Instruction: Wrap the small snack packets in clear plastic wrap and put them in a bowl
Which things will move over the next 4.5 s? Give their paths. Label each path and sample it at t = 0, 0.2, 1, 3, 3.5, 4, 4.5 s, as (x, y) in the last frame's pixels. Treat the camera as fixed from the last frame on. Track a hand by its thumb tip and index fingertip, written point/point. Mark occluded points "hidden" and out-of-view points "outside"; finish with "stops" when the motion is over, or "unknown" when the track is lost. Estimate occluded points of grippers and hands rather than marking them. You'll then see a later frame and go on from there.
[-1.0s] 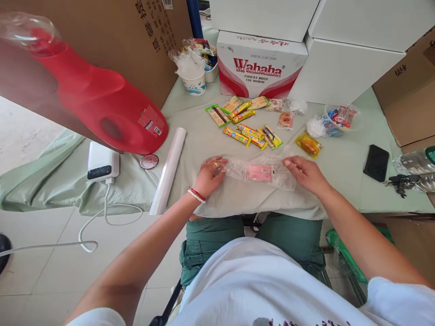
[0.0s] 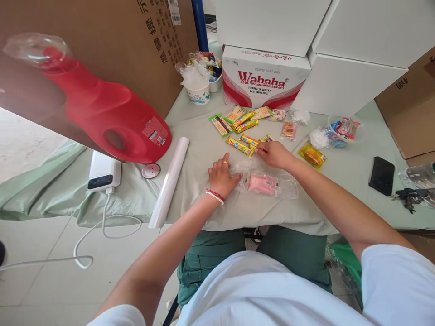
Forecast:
pink snack packet: (262, 184) (258, 184) (262, 181) (342, 126) (343, 121) stops
clear plastic wrap sheet: (265, 185) (251, 182) (270, 184) (344, 125) (344, 121) stops
white paper cup with crumpled plastic: (198, 88) (198, 88) (198, 88) (198, 88) (200, 90) (217, 110) (274, 168)
left hand: (240, 173)/(231, 156) (233, 171)/(233, 169) (260, 198)/(262, 178) (221, 182)/(227, 180) (207, 95)/(201, 68) (218, 116)/(223, 115) (266, 178)/(278, 171)
right hand: (256, 150)/(257, 156) (254, 183)/(248, 181) (287, 187)/(291, 180) (348, 119)/(360, 118) unknown

